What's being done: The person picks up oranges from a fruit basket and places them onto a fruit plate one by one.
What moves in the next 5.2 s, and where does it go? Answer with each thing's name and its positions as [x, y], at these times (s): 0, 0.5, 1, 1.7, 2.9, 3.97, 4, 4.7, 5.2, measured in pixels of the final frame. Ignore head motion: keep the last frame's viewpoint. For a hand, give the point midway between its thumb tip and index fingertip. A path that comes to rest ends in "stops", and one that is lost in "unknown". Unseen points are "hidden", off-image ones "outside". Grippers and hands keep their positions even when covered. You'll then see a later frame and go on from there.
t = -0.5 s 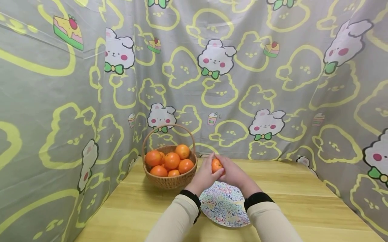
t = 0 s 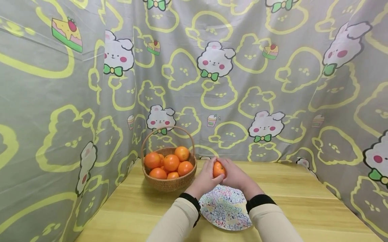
orange: [219, 169] [226, 170] [241, 173] [245, 186] [245, 190] [247, 192] stops
left hand: [224, 166] [223, 167] [214, 168] [201, 168] [192, 169] [184, 170] [184, 169] [178, 167] [170, 170]
right hand: [221, 170] [229, 170] [246, 174] [250, 187] [250, 189] [248, 178] [248, 178] [243, 175] [240, 175]

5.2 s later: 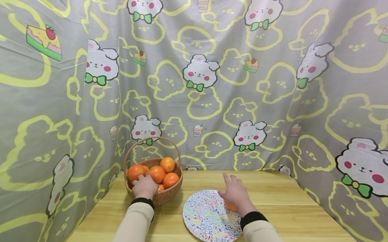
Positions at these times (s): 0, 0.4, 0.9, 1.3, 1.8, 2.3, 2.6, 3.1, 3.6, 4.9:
orange: hidden hidden hidden [145, 182] [148, 179] [155, 174] [156, 174] [158, 174] [162, 173] [188, 175]
left hand: [155, 181] [152, 182] [145, 181] [151, 180] [153, 180] [160, 177] [161, 174] [163, 172] [167, 172] [193, 176]
right hand: [225, 183] [225, 185] [224, 186] [221, 186] [222, 187] [222, 189] [221, 189] [220, 187] [218, 186] [202, 181]

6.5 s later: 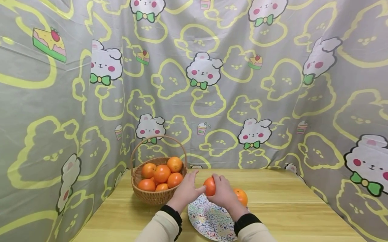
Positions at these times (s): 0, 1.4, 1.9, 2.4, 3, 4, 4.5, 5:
orange: [210, 186] [231, 214] [231, 215] [230, 215] stops
left hand: [206, 180] [186, 181] [186, 182] [182, 180] [180, 181] [182, 177] stops
right hand: [214, 187] [232, 216] [232, 218] [229, 212] [225, 202] [217, 196] stops

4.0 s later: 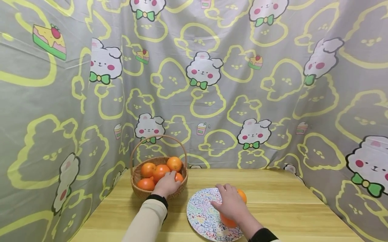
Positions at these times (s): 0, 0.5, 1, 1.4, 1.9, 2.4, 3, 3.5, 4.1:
orange: [176, 179] [177, 178] [176, 178] [177, 179] [178, 179] [179, 182] [176, 175] [175, 171] [189, 181]
left hand: [182, 177] [183, 175] [182, 175] [183, 176] [183, 178] [184, 181] [181, 174] [180, 171] [195, 180]
right hand: [217, 196] [217, 197] [217, 198] [215, 199] [216, 199] [216, 200] [215, 199] [214, 199] [208, 196]

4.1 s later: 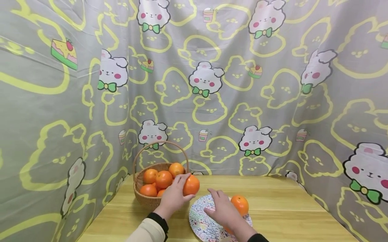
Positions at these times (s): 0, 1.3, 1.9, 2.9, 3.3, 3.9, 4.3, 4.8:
orange: [191, 185] [203, 200] [205, 210] [206, 213] stops
left hand: [197, 185] [207, 203] [197, 198] [189, 190] [183, 183] [171, 174] [171, 175] [169, 177]
right hand: [209, 201] [207, 201] [206, 213] [206, 214] [207, 211] [210, 203] [210, 201] [211, 200]

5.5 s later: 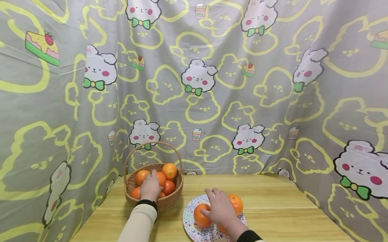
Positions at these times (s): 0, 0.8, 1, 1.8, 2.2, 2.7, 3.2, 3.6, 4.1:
orange: [158, 179] [160, 179] [160, 180] [175, 178] [188, 182] [194, 191] [201, 197] [205, 209] [205, 216]
left hand: [162, 179] [164, 178] [165, 179] [180, 178] [194, 182] [203, 191] [208, 196] [201, 190] [181, 183]
right hand: [206, 201] [205, 201] [205, 201] [203, 196] [197, 192] [198, 194] [205, 199] [208, 209] [209, 218]

